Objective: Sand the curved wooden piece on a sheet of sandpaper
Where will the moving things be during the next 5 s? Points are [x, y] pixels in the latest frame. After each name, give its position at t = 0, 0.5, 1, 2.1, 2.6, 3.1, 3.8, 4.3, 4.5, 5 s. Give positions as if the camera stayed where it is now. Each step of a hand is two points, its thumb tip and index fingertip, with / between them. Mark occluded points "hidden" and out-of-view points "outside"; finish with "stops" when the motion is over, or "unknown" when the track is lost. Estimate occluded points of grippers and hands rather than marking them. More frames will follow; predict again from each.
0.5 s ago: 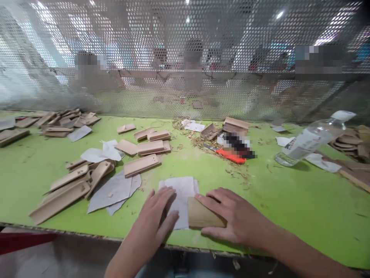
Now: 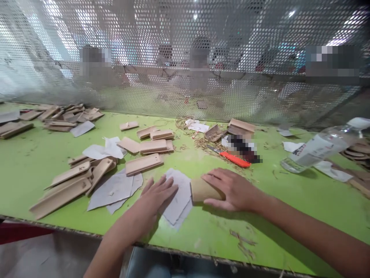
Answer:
curved wooden piece: [208, 191] [202, 188] [203, 193] [194, 182] [201, 203] [194, 185] [219, 181] [217, 182] [216, 183] [219, 188]
white-grey sandpaper sheets: [173, 198] [169, 193] [168, 193] [169, 192] stops
left hand: [161, 205]/[180, 188] [169, 201]/[179, 181] [175, 199]/[180, 181] [175, 196]/[178, 178] [173, 194]/[179, 179] [170, 191]/[171, 171] [170, 191]/[173, 172] [170, 192]/[176, 173] [170, 192]/[177, 176] [175, 194]/[176, 178]
right hand: [205, 202]/[202, 180] [201, 202]/[194, 180] [203, 210]/[197, 185] [193, 198]/[189, 174] [200, 220]/[194, 191] [190, 201]/[187, 178] [227, 161]/[196, 183] [222, 182]/[204, 181] [223, 186]/[203, 185] [221, 176]/[201, 186]

